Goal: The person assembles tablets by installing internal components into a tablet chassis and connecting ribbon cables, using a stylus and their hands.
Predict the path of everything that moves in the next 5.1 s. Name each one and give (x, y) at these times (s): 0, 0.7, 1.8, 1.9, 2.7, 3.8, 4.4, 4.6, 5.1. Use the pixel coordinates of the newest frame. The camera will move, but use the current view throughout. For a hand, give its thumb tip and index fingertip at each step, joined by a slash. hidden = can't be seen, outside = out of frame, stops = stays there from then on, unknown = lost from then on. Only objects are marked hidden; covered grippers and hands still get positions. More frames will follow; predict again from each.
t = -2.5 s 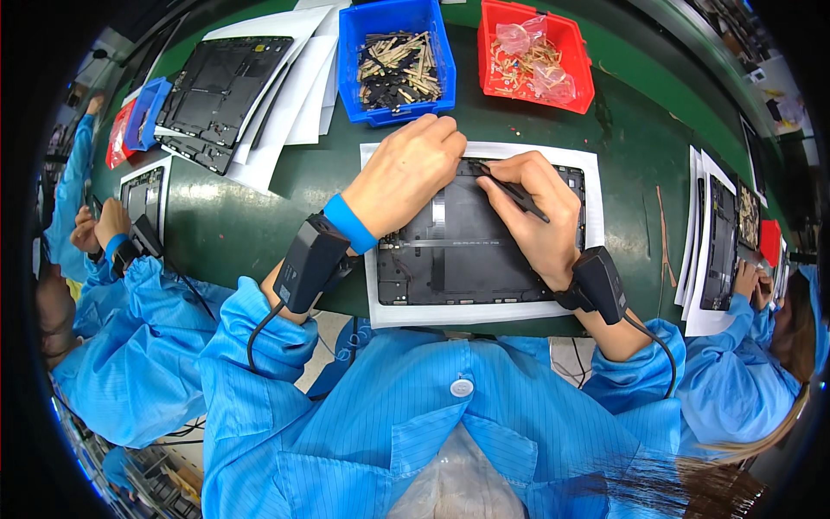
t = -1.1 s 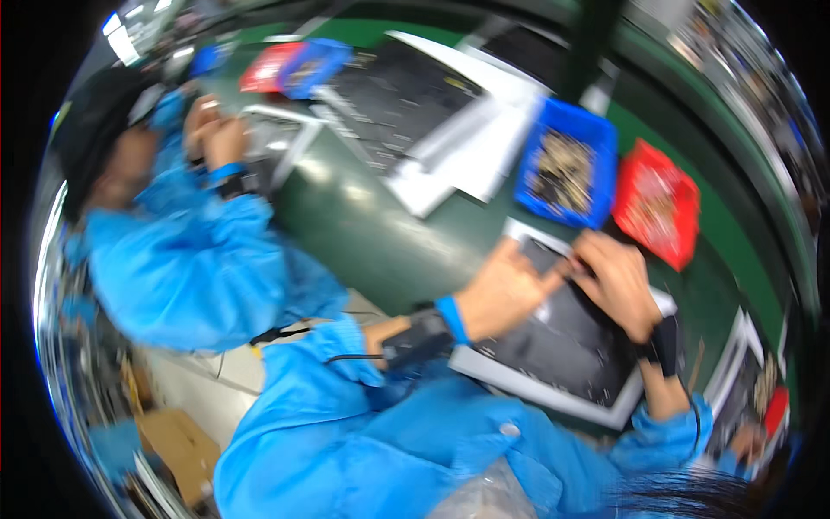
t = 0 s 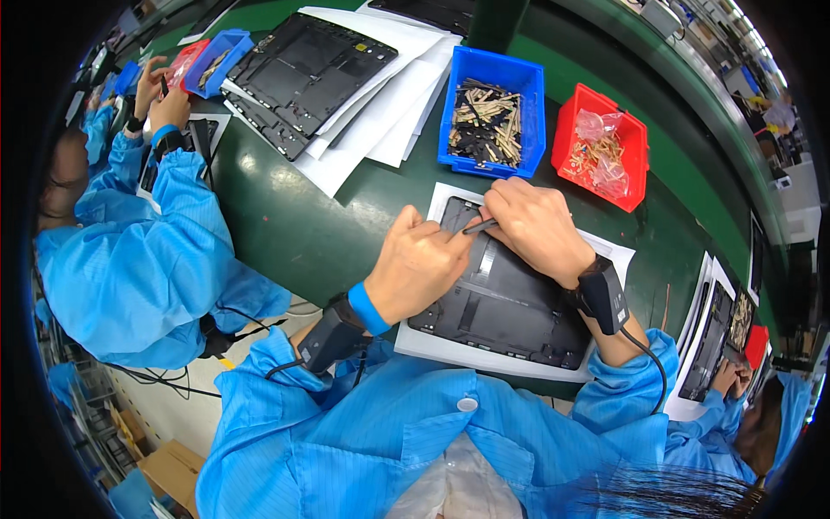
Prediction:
black tablet chassis with white sheet: (506, 288) (514, 304) (598, 45) (580, 54) (603, 39) stops
black tablet chassis with white sheet: (425, 12) (425, 12) outside (404, 1) outside (498, 293) stops
black stylus: (481, 226) (496, 234) hidden hidden hidden (636, 270) (592, 192) (591, 202) (617, 222)
thin gold and black strip: hidden hidden hidden hidden hidden hidden (545, 189) (549, 198) (581, 196)
left hand: (458, 247)/(473, 228) (460, 218)/(450, 191) (407, 23)/(417, 17) (409, 24)/(415, 20) outside (473, 113)/(478, 105) (543, 184)/(537, 172) (543, 197)/(539, 185) (559, 210)/(571, 205)
right hand: (490, 222)/(497, 212) (504, 231)/(500, 221) (635, 56)/(643, 66) (612, 56)/(622, 65) outside/(461, 33) (614, 255)/(614, 240) (552, 192)/(555, 188) (556, 205)/(558, 199) (581, 216)/(580, 213)

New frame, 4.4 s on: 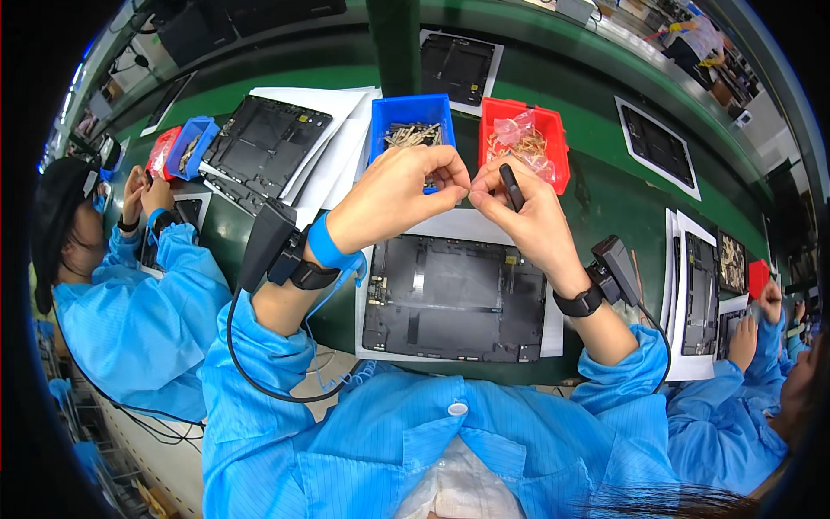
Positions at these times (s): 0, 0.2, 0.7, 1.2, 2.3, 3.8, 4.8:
black stylus: (511, 187) (513, 196) (543, 205) (542, 243) (560, 171) (541, 214) (556, 226)
thin gold and black strip: (467, 197) (473, 204) (500, 193) (522, 191) (525, 130) (515, 156) (518, 186)
left hand: (461, 193)/(457, 185) (465, 204)/(462, 195) (484, 211)/(491, 203) (510, 189)/(514, 186) (525, 149)/(517, 153) (517, 186)/(529, 179) (507, 193)/(506, 186)
right hand: (473, 198)/(478, 194) (481, 207)/(483, 203) (506, 210)/(507, 208) (541, 210)/(545, 193) (540, 168)/(548, 155) (530, 175)/(528, 148) (521, 193)/(528, 184)

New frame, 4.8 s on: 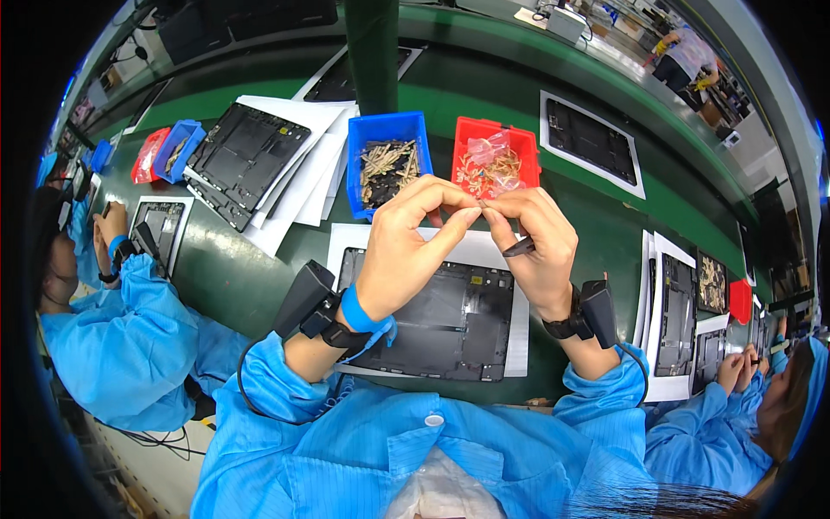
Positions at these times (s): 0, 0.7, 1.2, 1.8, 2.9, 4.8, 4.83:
black stylus: (519, 248) (523, 239) (518, 237) (520, 209) (476, 364) (423, 262) (423, 262)
thin gold and black strip: (481, 208) (478, 246) (468, 268) (466, 241) (414, 276) (384, 255) (385, 255)
left hand: (470, 215)/(469, 207) (454, 227)/(453, 226) (463, 244)/(466, 248) (447, 221)/(449, 225) (398, 269)/(406, 275) (368, 284)/(378, 260) (368, 283)/(378, 260)
right hand: (485, 214)/(492, 206) (472, 235)/(479, 210) (474, 258)/(477, 240) (481, 214)/(490, 202) (434, 318)/(432, 308) (396, 263)/(400, 251) (396, 264)/(400, 252)

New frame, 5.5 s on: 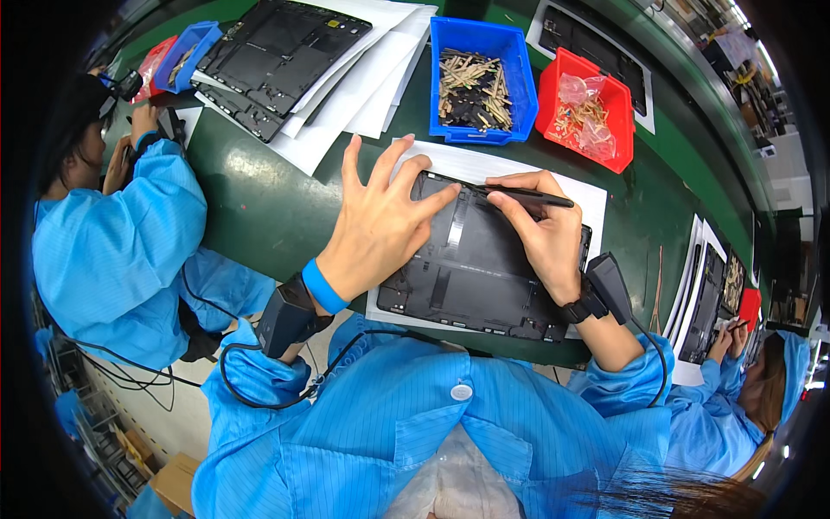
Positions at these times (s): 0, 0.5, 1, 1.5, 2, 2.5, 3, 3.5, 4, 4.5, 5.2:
black stylus: (529, 196) (534, 183) (524, 201) (525, 203) (520, 212) (523, 205) (550, 210) (548, 205) (546, 206) (540, 209) (537, 208)
thin gold and black strip: (472, 188) (472, 187) (473, 188) (475, 188) (472, 189) (476, 190) (488, 195) stops
right hand: (492, 197)/(498, 185) (493, 182)/(501, 177) (490, 197)/(497, 186) (489, 198)/(497, 186) (488, 203)/(496, 192) (490, 201)/(497, 190) (513, 208)/(523, 193) (510, 202)/(517, 191) stops

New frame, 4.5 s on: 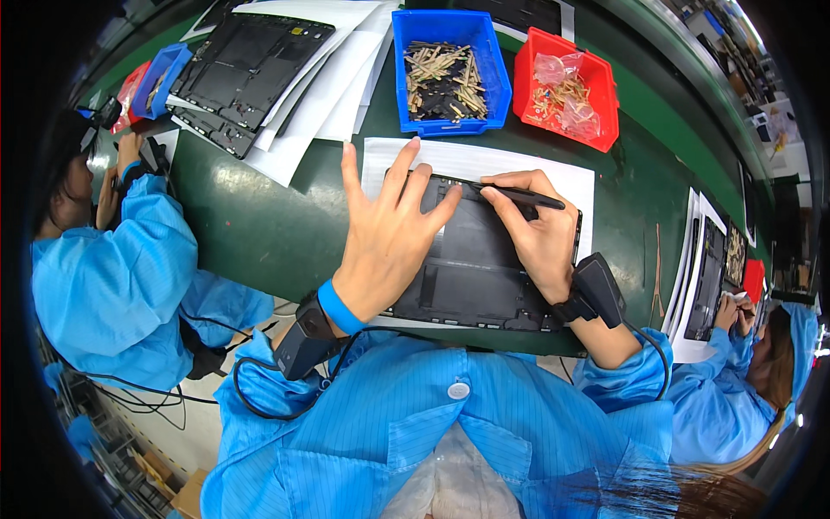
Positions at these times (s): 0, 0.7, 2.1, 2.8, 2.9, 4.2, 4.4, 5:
black stylus: (525, 197) (521, 197) (513, 214) (494, 262) (494, 262) (512, 213) (511, 212) (541, 212)
left hand: (416, 219)/(454, 192) (408, 217)/(443, 192) (412, 191)/(436, 174) (464, 186)/(470, 180) (464, 186)/(469, 180) (459, 178)/(459, 171) (458, 183)/(461, 173) (428, 175)/(436, 158)
right hand: (488, 193)/(495, 183) (487, 193)/(494, 181) (488, 206)/(496, 196) (481, 240)/(482, 231) (481, 241)/(482, 231) (486, 201)/(498, 197) (486, 201)/(497, 197) (518, 208)/(518, 185)

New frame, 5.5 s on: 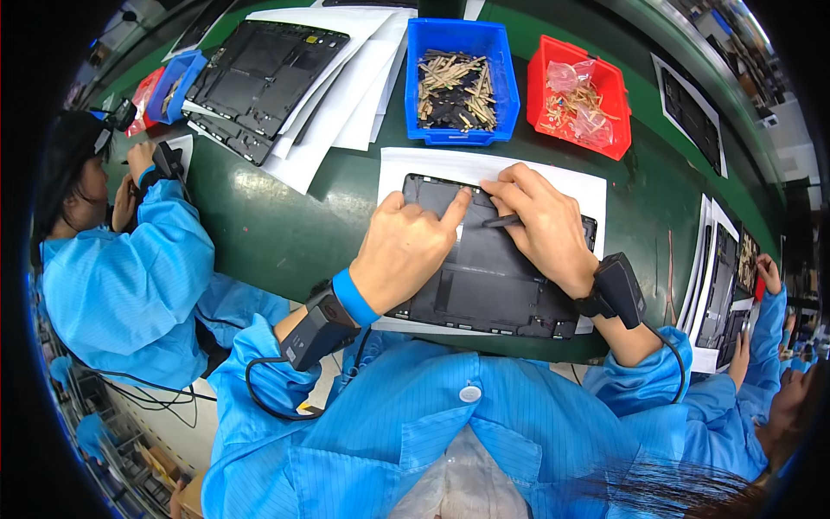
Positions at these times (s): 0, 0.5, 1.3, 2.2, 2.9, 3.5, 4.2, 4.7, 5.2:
black tablet chassis with white sheet: (490, 257) (483, 262) (479, 260) (486, 261) (489, 267) (527, 282) (541, 292) outside (477, 9)
black stylus: (502, 222) (473, 208) (459, 197) (523, 217) (539, 199) (580, 196) (620, 195) (606, 1) outside
left hand: (443, 226)/(469, 193) (427, 221)/(450, 195) (427, 209)/(430, 192) (435, 191)/(445, 180) (434, 190)/(441, 175) (462, 175)/(466, 193) (473, 135)/(492, 146) (472, 242)/(502, 194) (481, 466)/(496, 405)
right hand: (505, 217)/(489, 186) (477, 202)/(479, 192) (460, 192)/(466, 180) (526, 216)/(514, 198) (530, 208)/(543, 191) (552, 213)/(560, 205) (587, 209)/(584, 198) outside/(582, 4) outside/(577, 10)

